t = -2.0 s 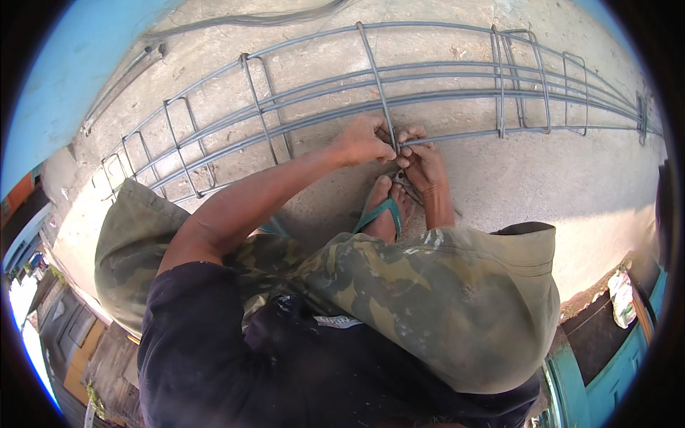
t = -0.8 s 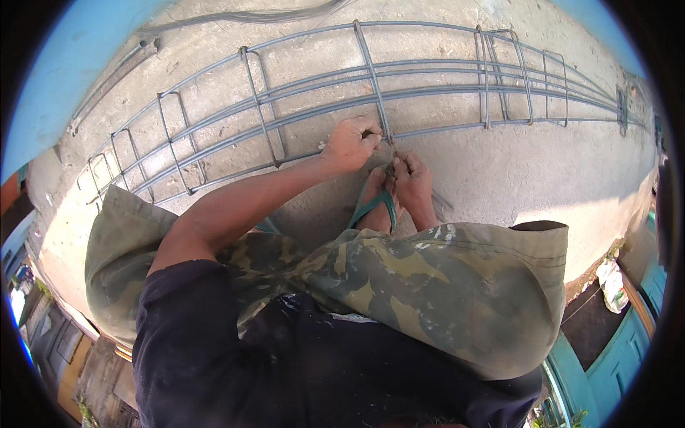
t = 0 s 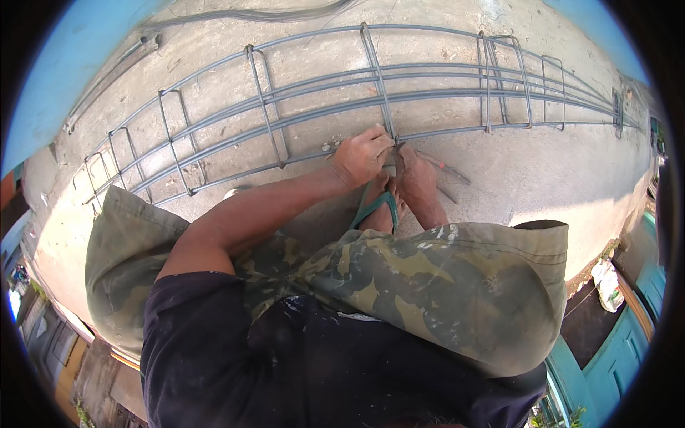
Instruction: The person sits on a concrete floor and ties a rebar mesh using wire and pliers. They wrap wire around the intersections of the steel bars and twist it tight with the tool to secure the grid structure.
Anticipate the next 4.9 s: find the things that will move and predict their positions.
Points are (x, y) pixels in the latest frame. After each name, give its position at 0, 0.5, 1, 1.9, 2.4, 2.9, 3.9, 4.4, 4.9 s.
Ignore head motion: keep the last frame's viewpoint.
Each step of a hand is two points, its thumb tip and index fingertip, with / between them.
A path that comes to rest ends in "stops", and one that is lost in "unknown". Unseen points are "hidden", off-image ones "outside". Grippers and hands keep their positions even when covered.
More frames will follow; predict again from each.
metal pliers with red marks: (422, 167) (422, 180) (424, 181) (418, 161) (419, 174) (460, 159) (424, 172) (419, 182) (426, 191)
left hand: (389, 150)/(391, 145) (390, 145)/(389, 141) (392, 149)/(392, 146) (393, 152)/(390, 149) (394, 146)/(392, 139) (396, 144)/(396, 140) (409, 134)/(403, 139) (395, 137)/(388, 131) (427, 203)/(440, 192)
right hand: (400, 157)/(402, 156) (426, 211)/(419, 204) (442, 210)/(445, 190) (409, 145)/(416, 146) (427, 185)/(435, 177) (448, 178)/(447, 170) (429, 196)/(436, 187) (412, 196)/(419, 207) (431, 206)/(436, 202)

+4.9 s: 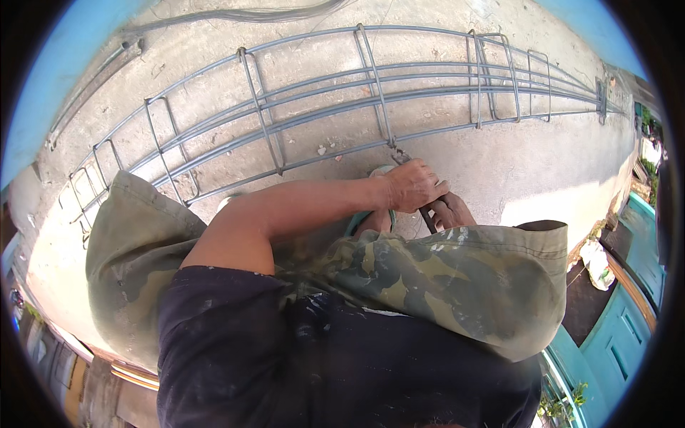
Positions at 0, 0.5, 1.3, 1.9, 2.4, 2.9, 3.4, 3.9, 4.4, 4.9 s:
metal pliers with red marks: (420, 187) (417, 191) (420, 184) (412, 192) (417, 180) (420, 183) (416, 185) (409, 193) (423, 203) (445, 156)
thin tie wire: (393, 146) (393, 146) (393, 146) (393, 146) (393, 146) (393, 146) (393, 146) (393, 146) (425, 136) (453, 128)
left hand: (421, 199)/(433, 187) (427, 201)/(444, 192) (431, 190)/(431, 183) (425, 208)/(427, 203) (419, 198)/(421, 193) (425, 202)/(421, 199) (417, 201)/(420, 194) (414, 203)/(416, 200) (438, 195)/(448, 182) (452, 131)/(444, 139)
right hand: (426, 201)/(429, 197) (431, 218)/(422, 224) (437, 211)/(452, 187) (415, 234)/(411, 228) (422, 210)/(425, 205) (438, 204)/(444, 200) (424, 215)/(438, 197) (415, 227)/(408, 229) (420, 217)/(410, 220) (438, 182)/(434, 176)

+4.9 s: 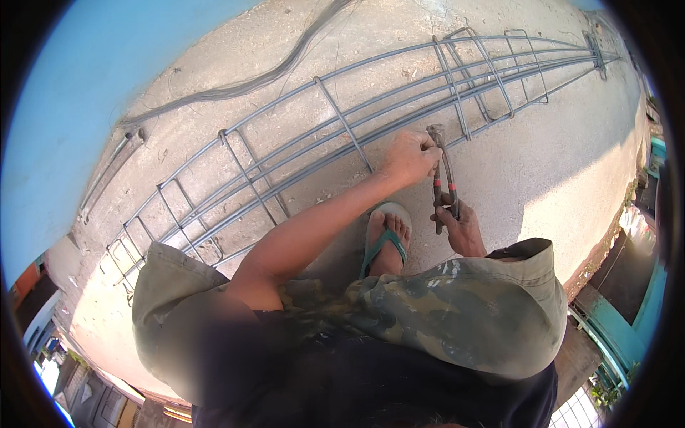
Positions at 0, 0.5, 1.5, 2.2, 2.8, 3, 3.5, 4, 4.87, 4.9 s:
metal pliers with red marks: (443, 178) (470, 179) (470, 184) (439, 177) (403, 208) (409, 205) (420, 209) stops
thin tie wire: (439, 150) (467, 165) (480, 171) (469, 155) hidden hidden hidden (418, 139) (354, 133) (353, 135)
left hand: (438, 153)/(434, 162) (461, 177)/(459, 184) (354, 120)/(340, 132) (355, 119)/(342, 133) (353, 120)/(341, 134) (352, 121)/(341, 137) (354, 126)/(340, 139) (348, 129)/(335, 143) (350, 137)/(337, 139) (348, 142)/(336, 141)
right hand: (439, 208)/(437, 200) (473, 178)/(471, 161) (478, 175)/(488, 174) (451, 159)/(442, 163) (403, 185)/(397, 207) (404, 188)/(397, 206) (447, 200)/(445, 208) (426, 151)/(424, 137) (355, 128)/(352, 130) (355, 128)/(352, 131)

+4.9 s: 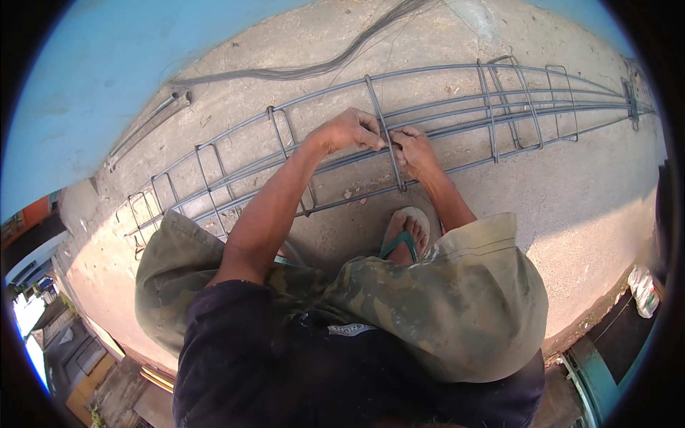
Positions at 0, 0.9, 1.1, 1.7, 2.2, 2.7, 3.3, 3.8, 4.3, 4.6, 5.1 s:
metal pliers with red marks: (441, 216) (441, 216) (441, 216) (441, 216) (441, 216) (441, 216) (504, 179) (423, 127) (415, 128) (418, 130) (431, 132)
thin tie wire: (390, 139) (385, 130) (387, 128) (397, 132) (397, 109) (400, 120) (404, 134) (401, 120) (402, 125) (398, 125) hidden
left hand: (385, 143)/(375, 140) (381, 125)/(375, 125) (376, 120)/(368, 115) (393, 136)/(392, 121) (392, 133)/(381, 116) (391, 122)/(383, 132) (400, 121)/(399, 129) (396, 111)/(399, 125) (396, 113)/(397, 126) (395, 113)/(394, 130) (427, 171)/(422, 126)
right hand: (393, 132)/(390, 134) (394, 139)/(386, 137) (396, 138)/(389, 135) (406, 146)/(400, 144) (406, 109)/(411, 105) (450, 238)/(453, 243) (491, 199)/(496, 194) (474, 134)/(452, 123) (468, 127)/(448, 116) (469, 132)/(452, 126) (456, 137)/(458, 137)

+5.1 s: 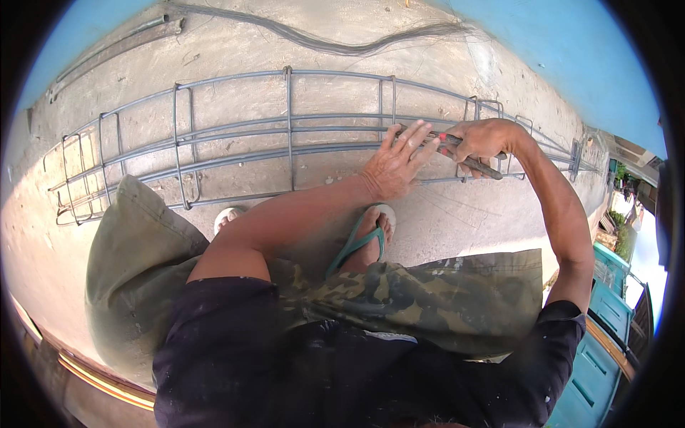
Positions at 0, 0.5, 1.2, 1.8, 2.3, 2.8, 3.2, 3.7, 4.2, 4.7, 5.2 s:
metal pliers with red marks: (449, 148) (435, 169) (457, 141) (451, 140) (452, 148) (449, 143) (451, 162) (447, 161) (463, 186) (475, 224) (444, 221)
pair of rectangular steel stirrups: (489, 116) (489, 116) (489, 116) (489, 116) (489, 116) (489, 116) (489, 116) (489, 116) (489, 116) (489, 116) (493, 136)
left hand: (417, 177)/(436, 139) (448, 177)/(451, 162) (455, 155)/(463, 139) (449, 151)/(460, 137) (455, 166)/(466, 158) (459, 162)/(468, 152) (456, 165)/(462, 155) (452, 169)/(462, 160) (451, 190)/(449, 182) (475, 224)/(474, 220) (431, 229)/(426, 227)
right hand: (461, 157)/(456, 155) (443, 192)/(452, 188) (516, 174)/(518, 142) (510, 182)/(509, 195) (485, 180)/(488, 149) (482, 160)/(480, 131) (466, 194)/(479, 199) (462, 194)/(473, 200) (473, 211)/(474, 215) (460, 242)/(463, 229) (493, 146)/(498, 145)

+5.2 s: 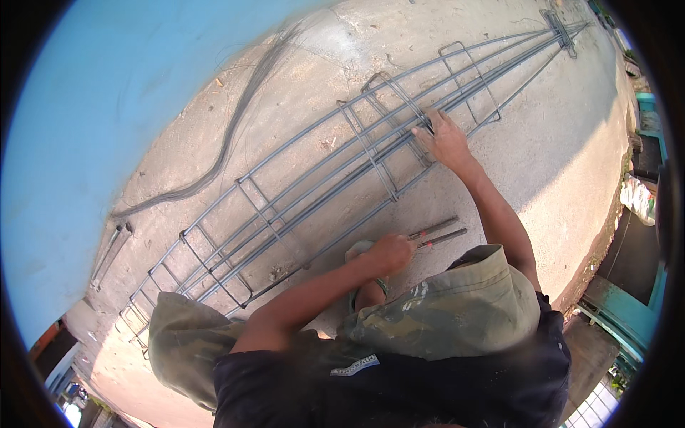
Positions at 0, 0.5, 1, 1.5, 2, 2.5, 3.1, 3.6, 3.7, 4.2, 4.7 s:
metal pliers with red marks: (424, 236) (419, 241) (413, 225) (406, 231) stops
thin tie wire: hidden hidden hidden (432, 171) hidden hidden hidden (393, 167) (382, 168) hidden hidden
rectangular steel stirrup: (369, 151) (369, 151) (369, 151) (369, 151) (366, 150) (361, 160) (357, 164) stops
pair of rectangular steel stirrups: (402, 120) (474, 88) stops
left hand: (410, 255)/(406, 254) (409, 254)/(407, 253) (413, 224)/(410, 226) (358, 164)/(358, 144) (334, 120)/(341, 104) (328, 131)/(331, 119) (332, 134)/(331, 122) (396, 156)/(389, 159) (385, 142)/(384, 151) (335, 111)/(321, 101) (328, 118)/(321, 119)
right hand: (420, 125)/(430, 115) (482, 74)/(495, 65) (421, 230)/(417, 222) (435, 181)/(439, 184) (393, 196)/(408, 192) (393, 203)/(398, 207) (383, 212)/(386, 217) (398, 178)/(394, 170) (389, 180)/(385, 174) (379, 204)/(383, 193) (383, 204)/(386, 195)

